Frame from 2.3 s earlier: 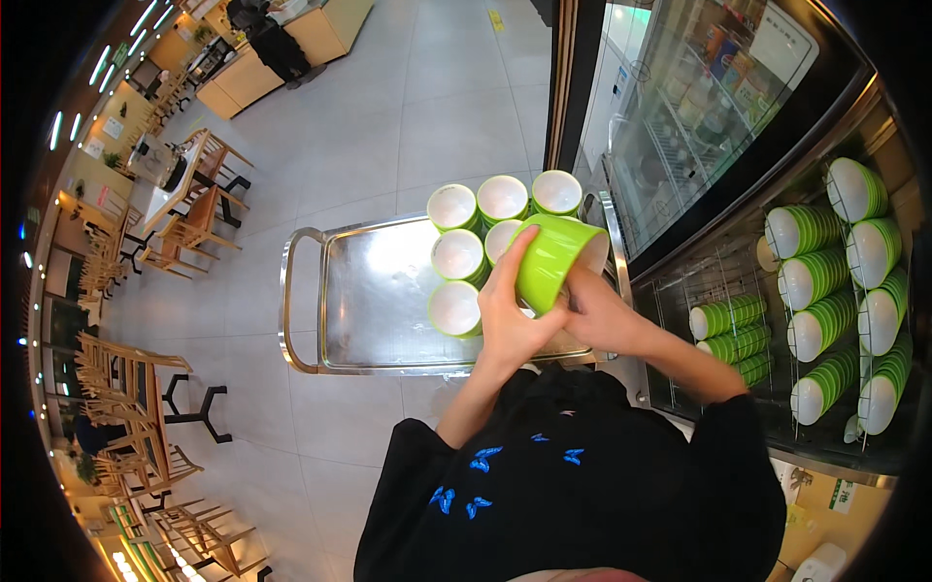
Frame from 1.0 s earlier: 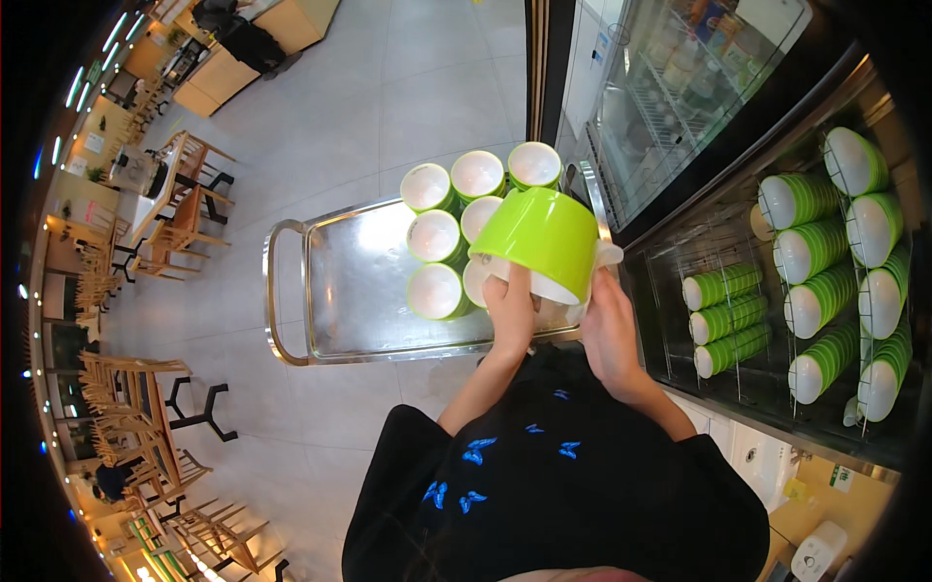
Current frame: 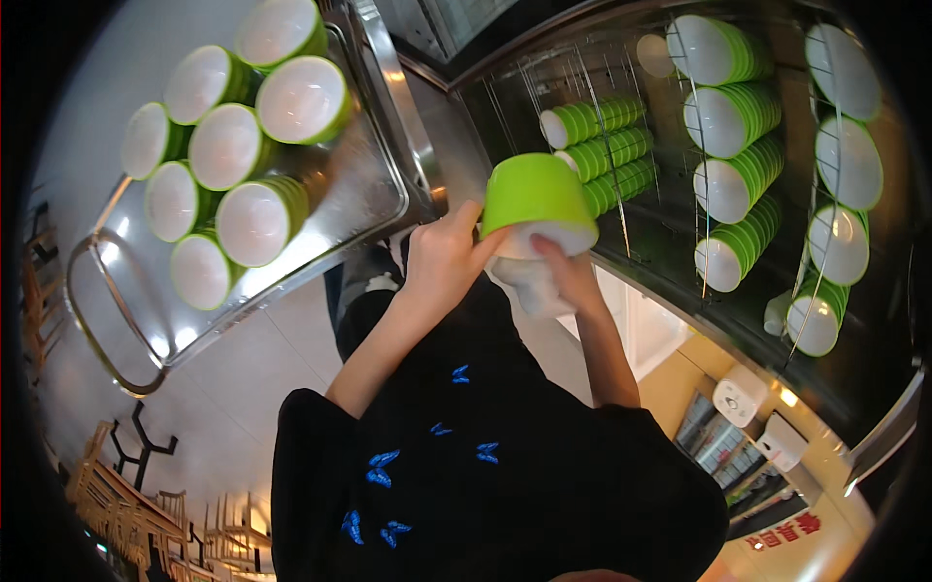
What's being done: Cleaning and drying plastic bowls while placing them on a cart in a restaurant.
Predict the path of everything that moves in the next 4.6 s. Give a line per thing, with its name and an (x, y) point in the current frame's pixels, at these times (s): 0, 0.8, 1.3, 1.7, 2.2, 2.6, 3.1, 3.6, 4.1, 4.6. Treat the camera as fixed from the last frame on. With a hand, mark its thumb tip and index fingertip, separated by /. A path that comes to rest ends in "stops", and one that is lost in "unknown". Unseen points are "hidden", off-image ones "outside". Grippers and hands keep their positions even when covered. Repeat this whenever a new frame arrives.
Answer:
white wiping cloth: (533, 288) (626, 101) (631, 98) (629, 95) (632, 96) (619, 124) (537, 154) (362, 190) (361, 209) (355, 244)
green and white plastic bowl: (539, 208) (639, 60) stops
green and white plastic bowl: (253, 223) (253, 223) (253, 223) (253, 223) (253, 223) (253, 223) (253, 223) (253, 223) (259, 217) (305, 270)
left hand: (499, 227)/(479, 223) (491, 215)/(483, 213) (487, 214)/(481, 212) (483, 221)/(477, 220) (473, 229)/(465, 227) (474, 211)/(466, 207) (439, 251)/(433, 249) (409, 246)/(404, 237) (339, 281)/(331, 269) (299, 265)/(289, 247)
right hand: (540, 238)/(539, 216) (645, 82)/(641, 91) (652, 78)/(648, 89) (650, 77)/(652, 88) (645, 69)/(650, 89) (631, 97)/(634, 103) (535, 125)/(546, 119) (308, 174)/(344, 163) (308, 183)/(342, 180) (328, 229)/(337, 209)

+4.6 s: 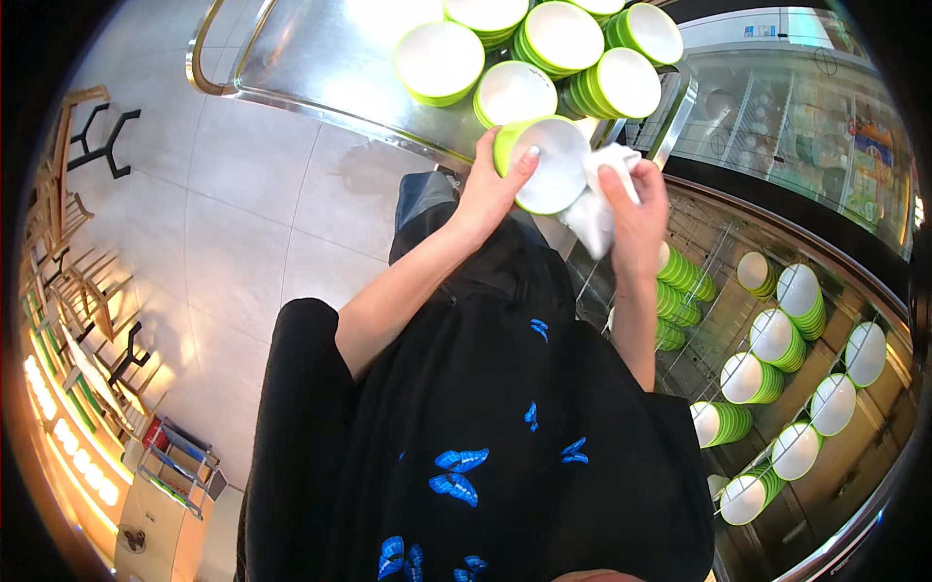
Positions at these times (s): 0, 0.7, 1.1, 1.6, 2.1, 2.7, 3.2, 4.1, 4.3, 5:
white wiping cloth: (601, 196) (619, 158) (566, 239) (600, 190) (572, 116) (650, 190) (627, 343) (705, 286) (709, 283) (699, 281)
green and white plastic bowl: (545, 164) (591, 166) (580, 187) (566, 193) (575, 189) (587, 189) (656, 289) (738, 271) (741, 266) (732, 268)
left hand: (534, 156)/(502, 135) (594, 167)/(568, 126) (565, 167)/(545, 135) (568, 200)/(590, 216) (570, 194)/(572, 213) (573, 183)/(576, 173) (638, 260)/(608, 257) (655, 276)/(640, 260) (644, 261)/(630, 251) (637, 241)/(622, 232)
right hand: (606, 169)/(616, 167) (567, 183)/(563, 159) (572, 210)/(563, 201) (608, 207)/(608, 160) (620, 152)/(589, 140) (664, 188)/(643, 164) (616, 313)/(630, 281) (726, 279)/(716, 276) (730, 277)/(721, 278) (722, 279)/(711, 282)

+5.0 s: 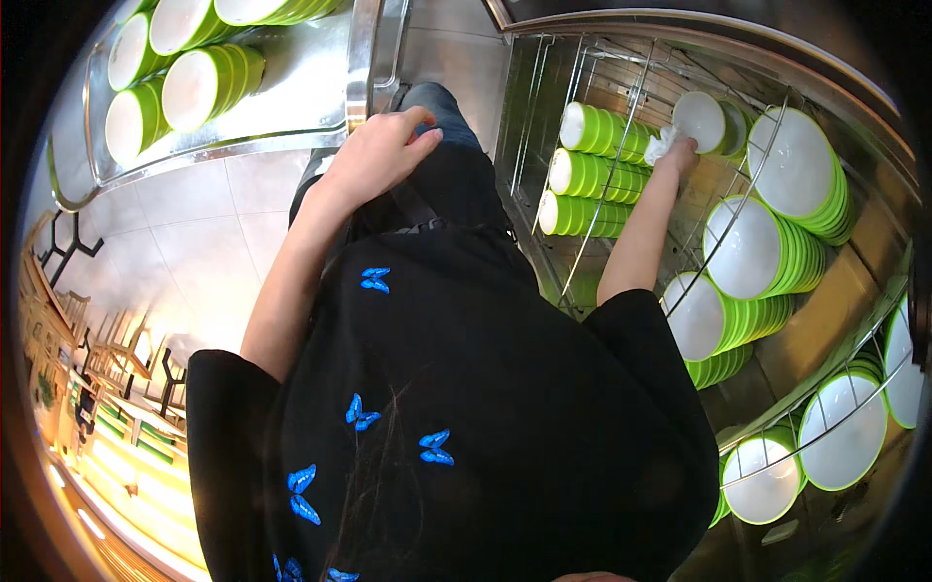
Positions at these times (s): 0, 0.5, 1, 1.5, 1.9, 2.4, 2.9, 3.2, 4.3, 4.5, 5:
white wiping cloth: (660, 145) (681, 138) (675, 139) (668, 172) (679, 156) (680, 148) (688, 149) (690, 151) (687, 150) (684, 152) (625, 159)
green and white plastic bowl: (700, 122) (720, 121) (717, 121) (708, 110) (708, 115) (713, 119) (724, 127) (725, 132) (722, 127) stops
left hand: (437, 133)/(425, 125) (423, 138)/(415, 130) (415, 140)/(410, 128) (394, 149)/(390, 135) (386, 194)/(389, 185) (372, 171)/(374, 164) (387, 174)/(389, 164) (390, 172)/(388, 168) (403, 202)/(403, 196) (404, 200)/(404, 193) (373, 190)/(375, 176)
right hand: (692, 139)/(679, 144) (708, 138)/(701, 142) (704, 129)/(699, 144) (694, 148)/(681, 157) (703, 122)/(693, 143) (708, 141)/(698, 144) (718, 149)/(707, 151) (720, 154)/(708, 161) (714, 128)/(704, 140) (711, 127)/(704, 146) (666, 140)/(655, 141)

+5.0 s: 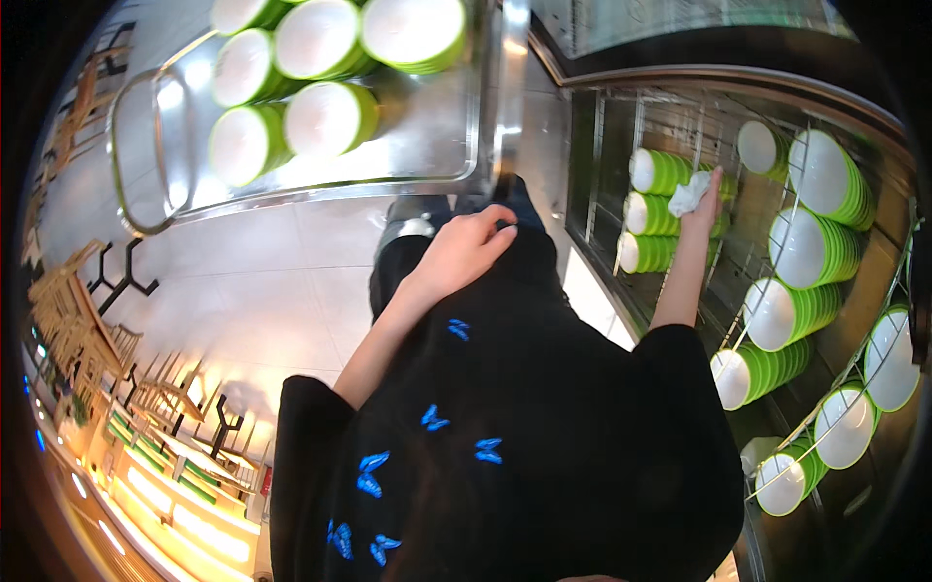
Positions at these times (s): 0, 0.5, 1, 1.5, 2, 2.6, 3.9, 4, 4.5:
white wiping cloth: (689, 194) (400, 139) (347, 112) (368, 110) (329, 130) (275, 186) (95, 275) (103, 235) (263, 191)
green and white plastic bowl: (322, 121) (322, 121) (322, 121) (337, 121) (271, 153) (214, 224) (181, 268) (173, 264) (157, 195)
left hand: (510, 231)/(507, 220) (374, 205)/(381, 196) (318, 201)/(331, 193) (315, 181)/(330, 178) (303, 175)/(302, 137) (232, 157)/(262, 114) (202, 189)/(225, 140) (212, 188)/(240, 138) (212, 142)/(238, 135)
right hand: (720, 171)/(710, 174) (413, 101)/(397, 99) (345, 169)/(339, 114) (352, 151)/(357, 135) (320, 177)/(319, 159) (288, 179)/(269, 177) (129, 311)/(99, 268) (96, 238)/(102, 198) (255, 127)/(231, 117)

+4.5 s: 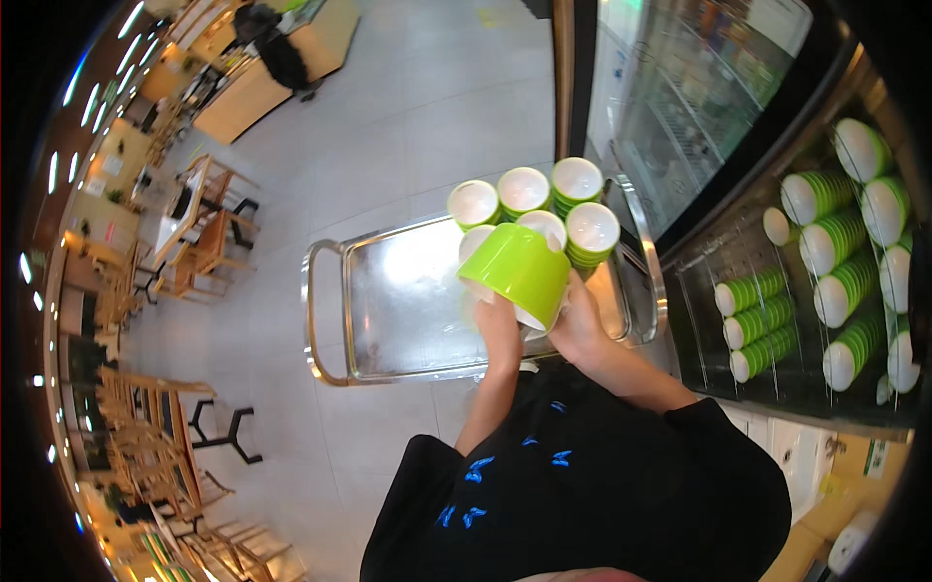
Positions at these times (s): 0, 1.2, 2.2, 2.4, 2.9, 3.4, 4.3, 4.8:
white wiping cloth: (559, 303) (691, 347) (763, 269) (763, 268) (760, 272) (705, 275) (585, 315) (587, 320)
green and white plastic bowl: (515, 274) (687, 259) (767, 231) stops
green and white plastic bowl: hidden (558, 293) (558, 293) (558, 293) (558, 293) (558, 293) (542, 302) (553, 298)
left hand: (499, 279)/(511, 282) (654, 254)/(647, 266) (712, 320)/(706, 313) (712, 317)/(705, 313) (729, 310)/(722, 304) (862, 479)/(830, 450) outside outside
right hand: (563, 261)/(537, 257) (682, 321)/(674, 319) (767, 246)/(765, 250) (768, 245)/(766, 250) (767, 239)/(769, 255) (702, 261)/(704, 258) (558, 298)/(576, 293) (574, 297)/(584, 300)

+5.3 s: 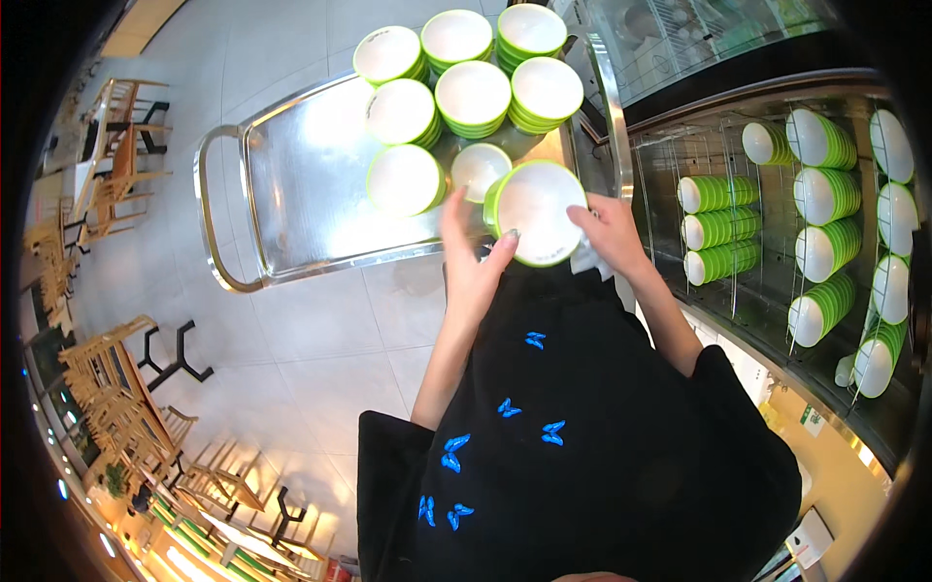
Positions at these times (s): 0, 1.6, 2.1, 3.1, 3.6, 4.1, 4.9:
white wiping cloth: (588, 258) (764, 233) (715, 96) (739, 233) (679, 230) (706, 187) (714, 177)
green and white plastic bowl: (537, 214) (698, 145) (719, 187) (742, 197) (707, 174) (732, 154) (737, 149)
left hand: (507, 236)/(463, 193) (682, 141)/(676, 129) (695, 155)/(697, 144) (714, 172)/(706, 164) (697, 214)/(678, 196) (659, 232)/(648, 224) (664, 205)/(650, 200)
right hand: (572, 210)/(576, 215) (745, 248)/(778, 212) (744, 147)/(714, 127) (744, 201)/(737, 181) (700, 192)/(684, 189) (730, 170)/(720, 175) (739, 160)/(732, 173)

